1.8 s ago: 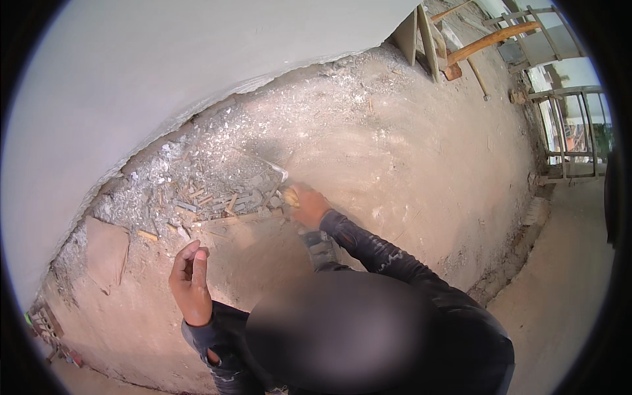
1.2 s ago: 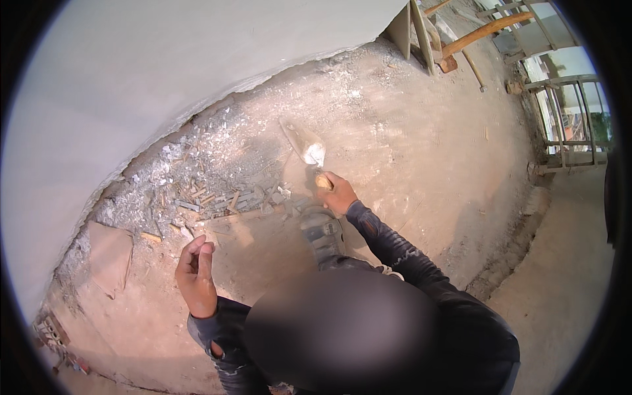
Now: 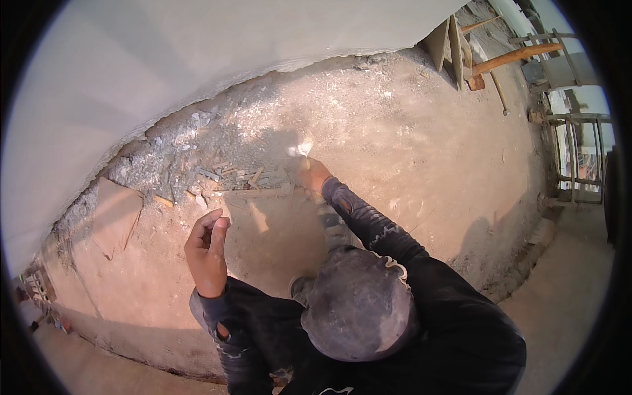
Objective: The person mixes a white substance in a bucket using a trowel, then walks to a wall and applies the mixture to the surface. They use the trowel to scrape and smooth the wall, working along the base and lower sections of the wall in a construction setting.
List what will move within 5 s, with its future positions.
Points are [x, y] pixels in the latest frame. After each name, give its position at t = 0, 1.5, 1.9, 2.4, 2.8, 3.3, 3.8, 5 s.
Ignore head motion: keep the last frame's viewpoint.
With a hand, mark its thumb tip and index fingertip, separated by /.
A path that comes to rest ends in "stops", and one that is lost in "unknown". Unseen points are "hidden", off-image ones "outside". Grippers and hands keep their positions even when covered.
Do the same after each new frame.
metal trowel with wooden handle: [303, 149] [258, 171] [211, 173] [245, 136] [249, 159] [277, 212] [152, 210] [220, 162]
torn brown paper sheet: [117, 215] [117, 215] [117, 215] [117, 215] [104, 221] [91, 267] [93, 298] [94, 293]
long tan wooden stick: [164, 201] [164, 201] [164, 201] [164, 201] [164, 201] [164, 201] [140, 235] [138, 238]
left hand: [223, 220]/[222, 212] [125, 237]/[125, 238] [137, 303]/[138, 306] [131, 252]/[139, 253] [122, 231]/[126, 232] [85, 277]/[86, 272] [84, 305]/[84, 304] [87, 303]/[90, 301]
right hand: [297, 176]/[300, 176] [269, 197]/[273, 178] [231, 201]/[232, 179] [248, 171]/[256, 154] [256, 206]/[264, 188] [253, 235]/[269, 228] [166, 242]/[169, 225] [213, 196]/[224, 179]

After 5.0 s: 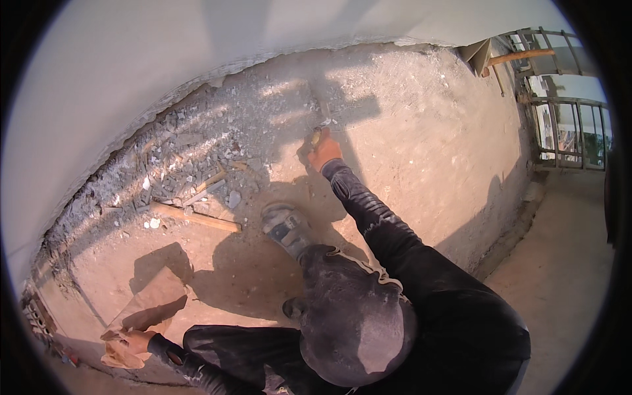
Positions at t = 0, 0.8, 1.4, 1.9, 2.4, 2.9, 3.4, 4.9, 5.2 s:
metal trowel with wooden handle: [322, 115] [336, 102] [284, 116] [276, 119] [196, 153] [204, 156] [281, 152] [176, 164] [201, 139]
torn brown paper sheet: [146, 314] [149, 338] [151, 355] [149, 349] [148, 358] [149, 359] [93, 334] [98, 307] [101, 315]
long tan wooden stick: [196, 217] [196, 217] [196, 217] [196, 217] [196, 217] [151, 210] [147, 214] [138, 220] [127, 248]
left hand: [118, 331]/[120, 327] [126, 349]/[125, 351] [134, 364]/[132, 366] [133, 360]/[131, 360] [133, 350]/[131, 346] [131, 345]/[129, 344] [76, 344]/[74, 345] [80, 327]/[82, 325] [80, 329]/[82, 326]
right hand: [311, 151]/[324, 133] [326, 128]/[329, 130] [281, 154]/[293, 140] [274, 165]/[287, 141] [217, 194]/[219, 163] [212, 196]/[220, 170] [267, 195]/[282, 183] [186, 203]/[190, 180] [209, 183]/[215, 159]

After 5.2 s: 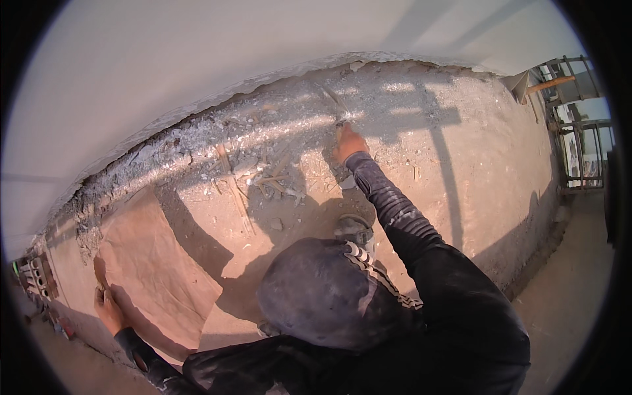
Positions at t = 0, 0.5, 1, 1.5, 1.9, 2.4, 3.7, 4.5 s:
metal trowel with wooden handle: [338, 107] [365, 132] [378, 119] [323, 121] [326, 113] [306, 122] [275, 128] [255, 142]
torn brown paper sheet: [156, 272] [151, 304] [149, 305] [148, 308] [148, 308] [147, 303] [149, 293] [148, 298]
left hand: [106, 290]/[108, 287] [105, 305]/[106, 300] [106, 299]/[109, 297] [105, 299]/[108, 296] [105, 298]/[107, 294] [108, 297]/[108, 290] [108, 296]/[110, 289] [107, 305]/[110, 303]
right hand: [337, 147]/[347, 128] [343, 159]/[348, 156] [330, 137]/[331, 141] [309, 144]/[311, 147] [307, 132]/[308, 135] [293, 127]/[296, 131] [252, 150]/[258, 146] [249, 169]/[259, 168]

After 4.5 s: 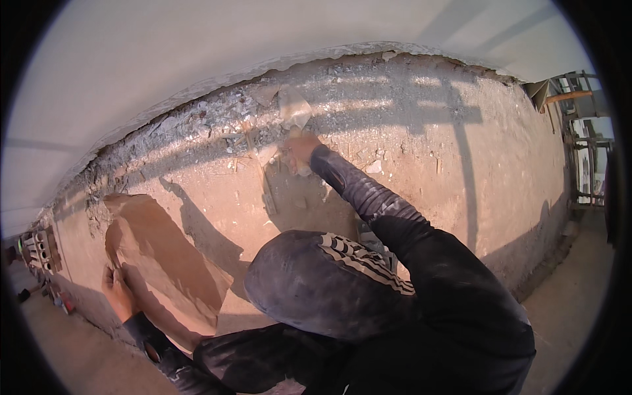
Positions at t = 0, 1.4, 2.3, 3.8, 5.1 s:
metal trowel with wooden handle: [295, 116] [430, 164] [338, 162] [252, 140] [299, 114]
torn brown paper sheet: [163, 265] [173, 244] [206, 195] [144, 270] [127, 218]
left hand: [117, 269]/[121, 266] [140, 230]/[137, 225] [149, 182]/[142, 191] [118, 286]/[108, 288] [165, 204]/[162, 201]
right hand: [287, 142]/[296, 143] [405, 189]/[421, 187] [328, 204]/[344, 186] [264, 176]/[271, 153] [321, 143]/[323, 121]

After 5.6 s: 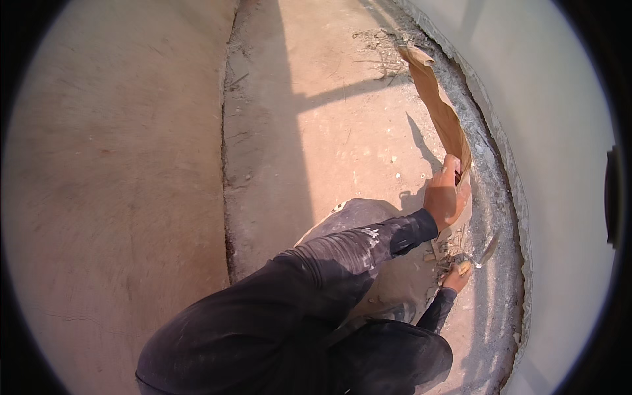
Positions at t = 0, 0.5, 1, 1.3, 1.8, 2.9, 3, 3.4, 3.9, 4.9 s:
metal trowel with wooden handle: [484, 255] [427, 346] [454, 262] [453, 256] [466, 248] [456, 251] [457, 252] [455, 245] [471, 257] [492, 211]
torn brown paper sheet: [444, 123] [444, 153] [430, 158] [454, 171] [434, 162] [433, 156] [430, 152] [421, 150] [401, 137] [412, 142]
left hand: [466, 184]/[458, 170] [426, 133]/[411, 115] [419, 121]/[407, 109] [445, 138]/[435, 122] [424, 124]/[412, 113] [426, 124]/[412, 111] [423, 123]/[409, 109] [408, 118]/[395, 100] [385, 107]/[369, 91] [400, 116]/[384, 95]
right hand: [457, 268]/[468, 265] [416, 318]/[414, 329] [434, 234]/[438, 255] [429, 259]/[440, 266] [441, 242]/[450, 252] [441, 245]/[441, 248] [444, 251]/[443, 254] [438, 246]/[436, 250] [449, 250]/[446, 253] [470, 221]/[480, 224]

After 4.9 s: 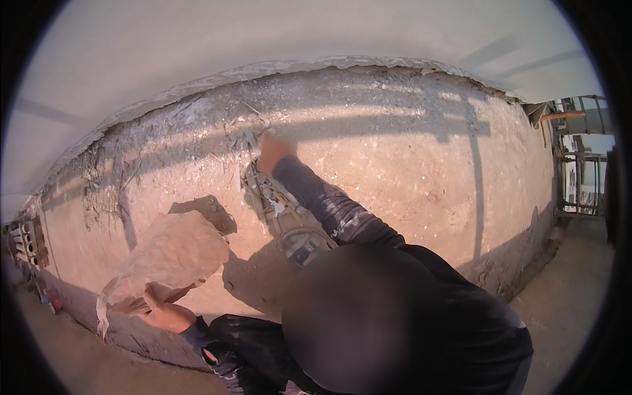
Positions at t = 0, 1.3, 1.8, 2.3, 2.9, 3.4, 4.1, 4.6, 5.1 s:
metal trowel with wooden handle: [261, 120] [278, 122] [234, 125] [280, 142] [395, 246] [320, 204] [294, 145] [247, 150] [254, 141]
torn brown paper sheet: [170, 260] [170, 247] [116, 258] [124, 278] [125, 251] [109, 253] [119, 254] [117, 258] [117, 263]
left hand: [144, 288]/[131, 290] [140, 266]/[128, 265] [100, 292]/[98, 286] [110, 293]/[108, 289] [106, 266]/[103, 265] [92, 275]/[91, 272] [90, 276]/[93, 271] [90, 277]/[91, 275] [91, 284]/[93, 278]
right hand: [268, 155]/[275, 136] [285, 160]/[290, 140] [253, 163]/[252, 139] [292, 182]/[299, 159] [366, 266]/[378, 262] [288, 231]/[310, 227] [271, 184]/[286, 174] [242, 192]/[253, 178] [237, 173]/[247, 166]

